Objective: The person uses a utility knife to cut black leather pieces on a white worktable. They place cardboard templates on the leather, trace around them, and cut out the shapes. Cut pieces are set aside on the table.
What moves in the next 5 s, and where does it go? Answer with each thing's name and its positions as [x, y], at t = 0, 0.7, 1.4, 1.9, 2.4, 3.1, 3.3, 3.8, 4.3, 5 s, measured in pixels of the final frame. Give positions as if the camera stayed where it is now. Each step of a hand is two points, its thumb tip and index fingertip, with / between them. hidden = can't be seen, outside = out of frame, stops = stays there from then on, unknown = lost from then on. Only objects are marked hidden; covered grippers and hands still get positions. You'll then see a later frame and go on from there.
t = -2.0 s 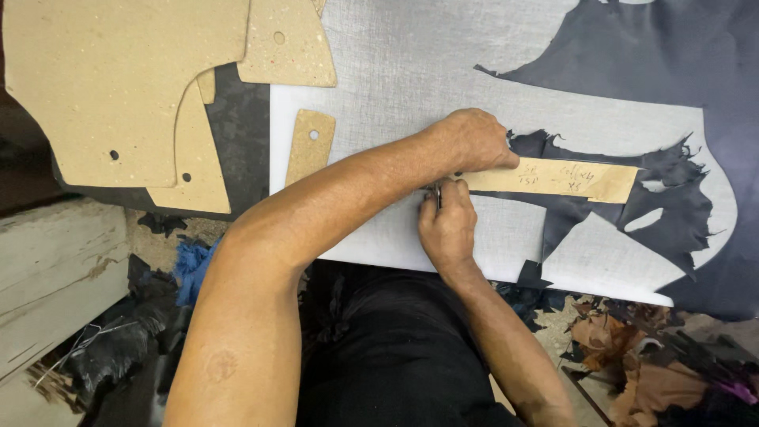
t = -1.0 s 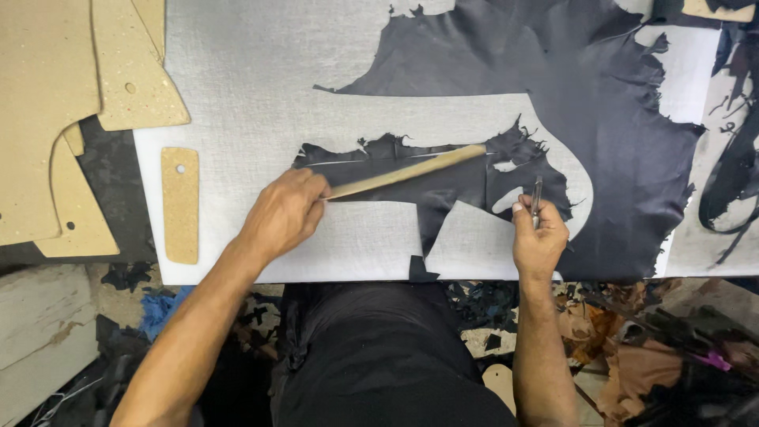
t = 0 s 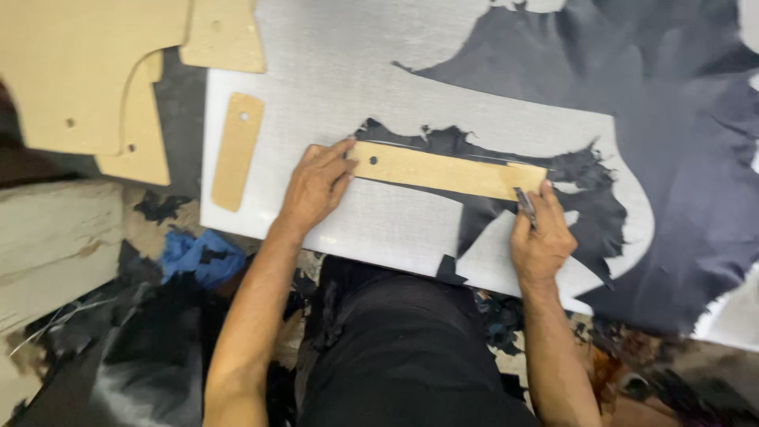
metal utility knife: [525, 206] [521, 200] [371, 189] [401, 189] [542, 208] [495, 69] outside [276, 164] [567, 219] [673, 291]
long narrow cardboard template: [448, 173] [431, 169] [269, 11] stops
black leather strip: hidden hidden hidden hidden hidden [349, 211] [342, 84] [183, 28] outside outside
ragged black leather scrap: [569, 196] [569, 196] [569, 196] [569, 196] [569, 196] [569, 196] [569, 196] [402, 190] [487, 193] [545, 131]
left hand: [352, 176]/[356, 161] [348, 176]/[350, 156] [391, 170]/[420, 168] [357, 154]/[409, 161] [352, 155]/[404, 154] [359, 206]/[378, 164] [309, 174]/[315, 171] [202, 65]/[201, 73] [306, 109]/[259, 55] [526, 117]/[543, 104]
right hand: [527, 204]/[533, 192] [520, 199]/[524, 190] [399, 211]/[385, 192] [428, 208]/[411, 187] [574, 229]/[555, 206] [412, 241]/[412, 231] [393, 19]/outside [266, 179]/[277, 193] [549, 209]/[545, 208] [638, 269]/[635, 262]

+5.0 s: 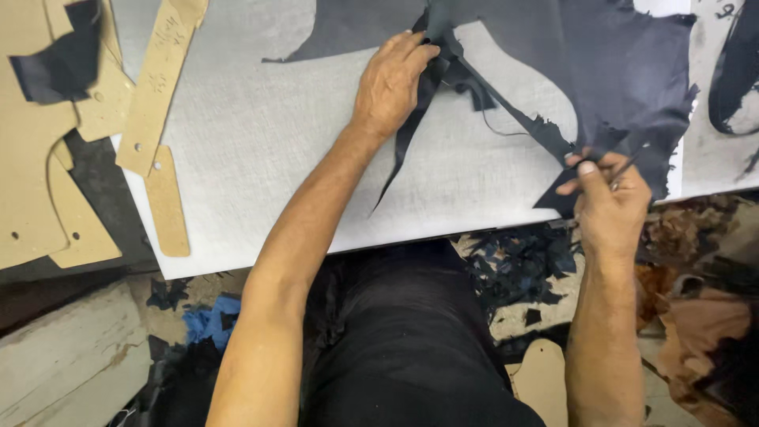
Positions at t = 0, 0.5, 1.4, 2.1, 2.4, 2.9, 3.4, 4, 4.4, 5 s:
metal utility knife: [624, 167] [710, 189] [542, 70] [616, 122] [587, 125] [650, 93] [675, 103] [447, 127] outside outside
large black leather hide: [581, 47] [581, 47] [355, 16] [368, 110] [403, 107] [423, 122] [399, 129] [435, 103] [402, 133] [402, 133]
ragged black leather scrap: [463, 77] [576, 306] hidden hidden hidden hidden hidden hidden hidden hidden
left hand: [420, 68]/[430, 49] [579, 264]/[564, 264] [124, 73]/[122, 103] [271, 180]/[255, 168] [361, 125]/[335, 76] [409, 145]/[376, 90] [550, 198]/[570, 140] [415, 103]/[410, 47] [416, 101]/[409, 40] [92, 39]/[66, 20]
right hand: [583, 162]/[579, 156] [684, 185]/[687, 178] [534, 83]/[546, 81] [593, 128]/[615, 125] [576, 135]/[598, 140] [622, 113]/[640, 119] [641, 125]/[646, 126] [465, 128]/[462, 112] [489, 4]/[489, 0] [504, 11]/[514, 12]

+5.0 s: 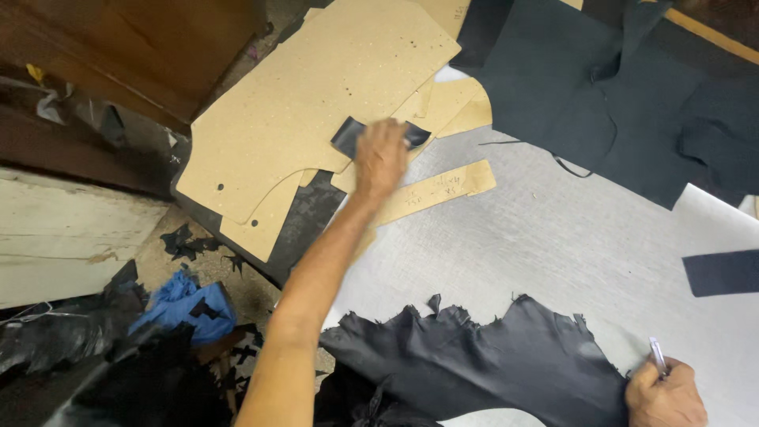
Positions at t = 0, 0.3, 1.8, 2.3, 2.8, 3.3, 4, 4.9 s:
metal utility knife: [658, 358] [660, 363] [721, 404] outside outside outside outside [508, 311]
wide notched cardboard template: [409, 130] [409, 130] hidden [620, 350] [559, 407] [550, 391] stops
large black leather hide: [498, 362] [498, 362] [498, 362] [520, 365] [516, 390] stops
black leather strip: [379, 136] [387, 174] [447, 173] [457, 220] [469, 270] stops
left hand: [406, 144]/[406, 126] [442, 196]/[418, 153] [420, 118]/[422, 130] [553, 301]/[563, 289] [509, 403]/[523, 360] [468, 365]/[482, 333] [483, 411]/[500, 386] [521, 419]/[499, 323]
right hand: [656, 371]/[661, 376] [653, 372]/[659, 377] [691, 399]/[683, 393] outside outside outside outside [521, 335]/[520, 313]

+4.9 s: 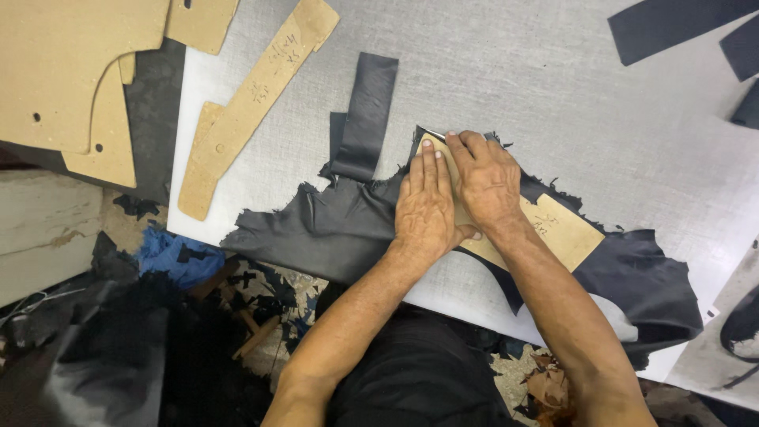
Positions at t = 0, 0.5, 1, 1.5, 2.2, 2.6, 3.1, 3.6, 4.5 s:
metal utility knife: [439, 135] [456, 135] [483, 159] [542, 201] [600, 181] [558, 197] [585, 250] [533, 300] [425, 173]
left hand: [481, 237]/[437, 153] [478, 223]/[436, 147] [476, 220]/[438, 145] [479, 222]/[442, 145] [494, 224]/[498, 176] [522, 269]/[553, 218] [521, 254]/[576, 225] [515, 245]/[577, 216] [465, 161]/[473, 172]
right hand: [459, 156]/[452, 132] [495, 152]/[469, 134] [507, 183]/[495, 157] [572, 245]/[558, 208] [623, 200]/[609, 178] [581, 236]/[577, 206] [574, 276]/[588, 256] [525, 304]/[546, 286] [421, 169]/[430, 158]

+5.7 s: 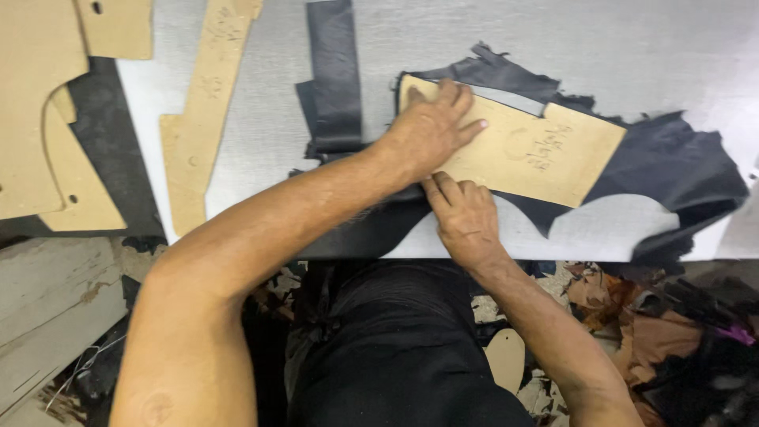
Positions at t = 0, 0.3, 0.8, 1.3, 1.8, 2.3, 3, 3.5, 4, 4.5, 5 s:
metal utility knife: [544, 189] [574, 203] [624, 182] [623, 212] [697, 248] [658, 167] [637, 199] [643, 205] [594, 209] [544, 213] [563, 232]
short rounded cardboard template: [183, 178] [183, 178] [183, 178] [183, 178] [183, 178] [183, 178] [183, 178] [183, 178] [183, 178] [175, 202] [506, 166]
wide notched cardboard template: [508, 144] [508, 144] [524, 154] outside outside outside outside outside hidden hidden hidden
curved black leather offcut: hidden hidden [674, 172] [674, 172] [654, 182] [569, 151] [541, 152] [532, 170] [535, 158] [570, 166] [570, 166]
left hand: [427, 152]/[482, 118] [413, 131]/[466, 117] [463, 140]/[477, 103] outside [657, 117]/[650, 85] [515, 122]/[499, 98] [491, 159]/[492, 126] [544, 231]/[561, 165] [482, 168]/[493, 109] [178, 224]/[146, 211] [478, 187]/[503, 158]
right hand: [447, 206]/[430, 177] [594, 221]/[571, 197] [629, 189]/[646, 165] [634, 201]/[650, 185] [685, 227]/[697, 225] [651, 175]/[662, 170] [630, 196]/[640, 200] [630, 205]/[647, 205] unknown

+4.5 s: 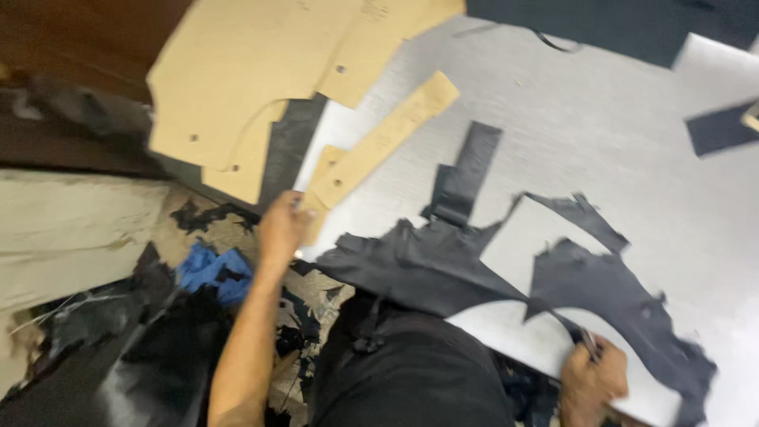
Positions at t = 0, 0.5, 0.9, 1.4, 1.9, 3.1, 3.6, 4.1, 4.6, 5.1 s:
metal utility knife: [589, 345] [606, 367] [623, 358] [561, 245] [676, 323] [587, 357] [532, 285] [553, 287] [548, 288] [593, 298]
short rounded cardboard template: [318, 197] [582, 285] [592, 274] [606, 285] stops
left hand: [308, 213]/[293, 193] [551, 293]/[580, 279] [564, 325]/[582, 278] [573, 342]/[574, 283] [591, 342]/[596, 295] [585, 280]/[600, 284] [589, 280]/[598, 284] [556, 272]/[603, 283] [548, 271]/[598, 282] [542, 262]/[593, 280]
right hand: [593, 345]/[596, 343] [599, 350]/[607, 354] [620, 372]/[636, 352] [578, 274]/[576, 249] [690, 352]/[689, 330] [572, 372]/[588, 357] [524, 307]/[536, 285] [556, 313]/[553, 284] [555, 305]/[544, 280] [621, 331]/[602, 301]

